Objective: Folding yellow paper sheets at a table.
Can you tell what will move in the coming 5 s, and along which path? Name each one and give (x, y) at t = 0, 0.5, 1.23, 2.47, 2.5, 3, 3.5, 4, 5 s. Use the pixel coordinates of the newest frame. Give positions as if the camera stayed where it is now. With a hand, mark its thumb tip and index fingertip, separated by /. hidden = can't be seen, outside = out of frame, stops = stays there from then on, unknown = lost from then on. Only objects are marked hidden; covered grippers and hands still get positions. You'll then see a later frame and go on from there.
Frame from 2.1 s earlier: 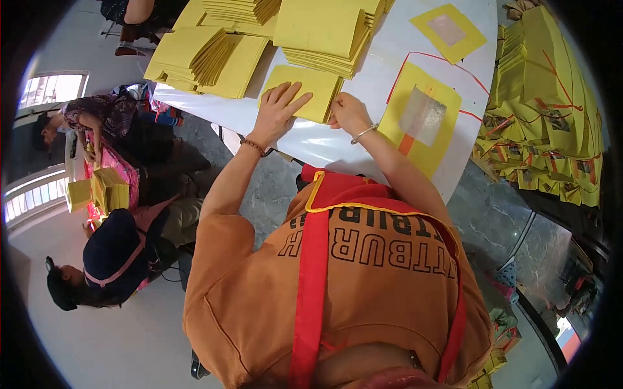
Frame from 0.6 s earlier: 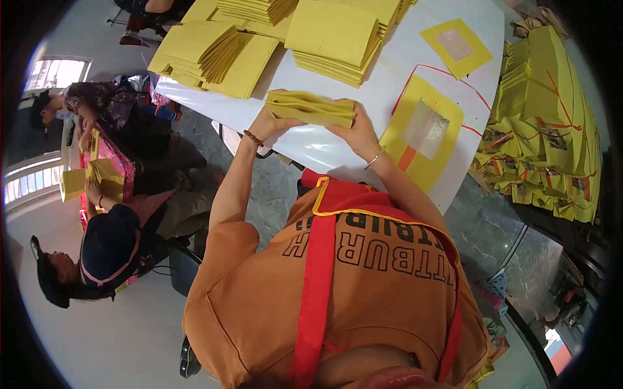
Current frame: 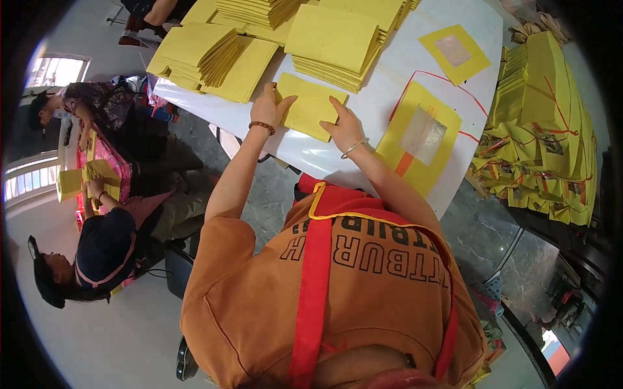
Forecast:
left hand: (294, 98)/(276, 89) (319, 96)/(315, 82) (317, 98)/(314, 84) (365, 147)/(376, 134) (369, 154)/(382, 143) (384, 164)/(389, 160) (389, 156)/(388, 153) (389, 157)/(385, 156) (383, 147)/(401, 138)
right hand: (324, 121)/(335, 95) (326, 124)/(336, 100) (322, 152)/(318, 131) (416, 183)/(418, 174) (416, 182)/(418, 174) (427, 179)/(420, 172) (421, 180)/(420, 172) (420, 183)/(421, 172) (423, 175)/(427, 164)

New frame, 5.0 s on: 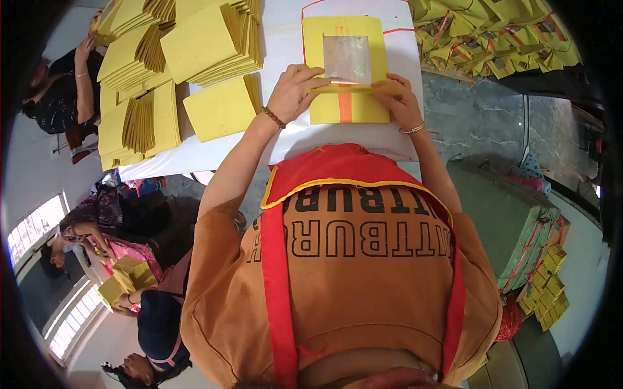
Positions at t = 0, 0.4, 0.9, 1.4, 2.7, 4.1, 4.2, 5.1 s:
yellow paper sheets with silver foil: (346, 67) (346, 97) (351, 87) (347, 83) (345, 83) (353, 91) (339, 97) (231, 108)
left hand: (317, 97)/(327, 78) (315, 122)/(329, 111) (319, 93)/(315, 96) (318, 80)/(314, 86) (342, 98)/(343, 67) (330, 104)/(344, 80) (310, 114)/(325, 91) (244, 130)/(235, 106)
right hand: (378, 97)/(375, 84) (382, 124)/(372, 112) (371, 102)/(376, 83) (370, 88)/(376, 70) (341, 93)/(348, 63) (397, 66)/(403, 45) (398, 66)/(403, 46) (389, 78)/(390, 66)

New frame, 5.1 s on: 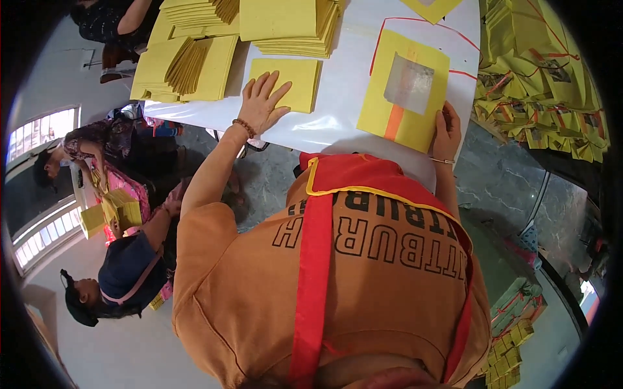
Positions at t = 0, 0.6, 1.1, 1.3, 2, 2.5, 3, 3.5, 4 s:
left hand: (287, 109)/(288, 83) (292, 95)/(293, 80) (372, 129)/(381, 117) (378, 118)/(377, 112) (377, 105)/(375, 106) (375, 105)/(372, 107) (375, 123)/(405, 122) (375, 137)/(395, 124) (382, 114)/(385, 107)
right hand: (439, 113)/(444, 102) (403, 132)/(407, 117) (411, 127)/(409, 117) (424, 123)/(414, 116) unknown

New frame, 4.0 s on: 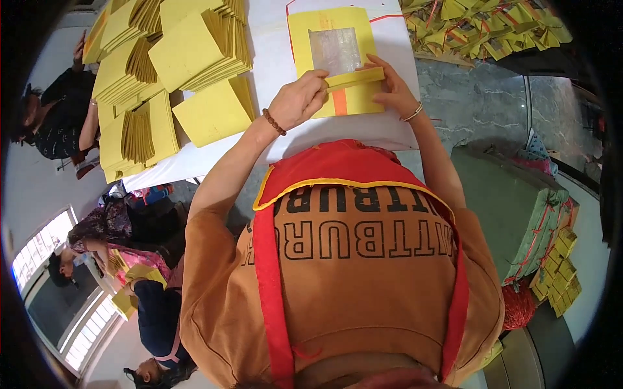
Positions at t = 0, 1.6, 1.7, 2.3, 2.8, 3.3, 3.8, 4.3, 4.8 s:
yellow paper sheets with silver foil: (336, 58) (339, 90) (343, 82) (340, 75) stops
left hand: (323, 95)/(323, 88) (315, 119)/(321, 105) (313, 96)/(312, 89) (312, 77)/(309, 79) (311, 75)/(301, 76) (346, 83)/(337, 55) (348, 94)/(345, 62) (333, 90)/(330, 57) (334, 101)/(334, 65)
right hand: (370, 91)/(365, 57) (371, 120)/(368, 109) (366, 99)/(366, 84) (365, 82)/(370, 61) (363, 80)/(370, 61) (364, 79)/(370, 60) (335, 98)/(336, 67) (332, 92)/(338, 63) (345, 94)/(359, 58)

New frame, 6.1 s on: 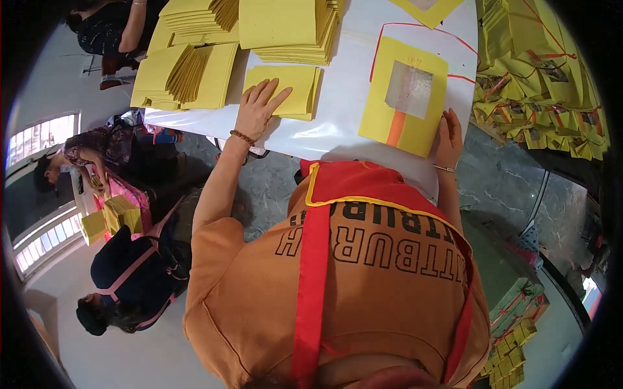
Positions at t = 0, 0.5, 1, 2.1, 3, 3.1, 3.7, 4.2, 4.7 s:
left hand: (275, 109)/(288, 88) (282, 107)/(274, 80) (264, 99)/(253, 92) (270, 90)/(261, 87) (291, 89)/(286, 70) (292, 89)/(286, 71) (290, 118)/(295, 91) (297, 110)/(301, 86) (373, 136)/(380, 125)
right hand: (444, 121)/(449, 109) (311, 107)/(317, 87) (313, 108)/(316, 79) (297, 101)/(313, 71) (300, 123)/(302, 92) (301, 122)/(300, 92) (306, 118)/(301, 97) (420, 136)/(423, 116) (419, 136)/(417, 124)

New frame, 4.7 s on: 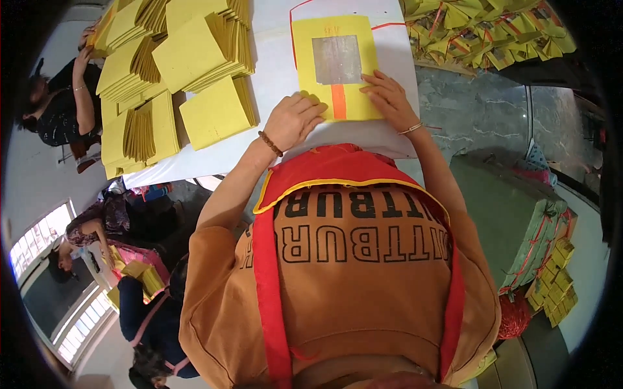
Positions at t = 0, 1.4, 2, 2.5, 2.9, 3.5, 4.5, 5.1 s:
yellow paper sheets with silver foil: (337, 68) (339, 67) (341, 93) (341, 79) stops
left hand: (321, 120)/(324, 107) (317, 103)/(316, 94) (302, 120)/(319, 111) (309, 78)/(308, 85) (309, 78)/(308, 87) (306, 72)/(298, 75) (339, 78)/(338, 55) (331, 108)/(326, 74)
right hand: (369, 100)/(363, 90) (371, 95)/(366, 82) (375, 115)/(364, 104) (364, 90)/(372, 73) (360, 84)/(369, 64) (362, 81)/(373, 61) (330, 92)/(340, 59) (334, 93)/(345, 59)

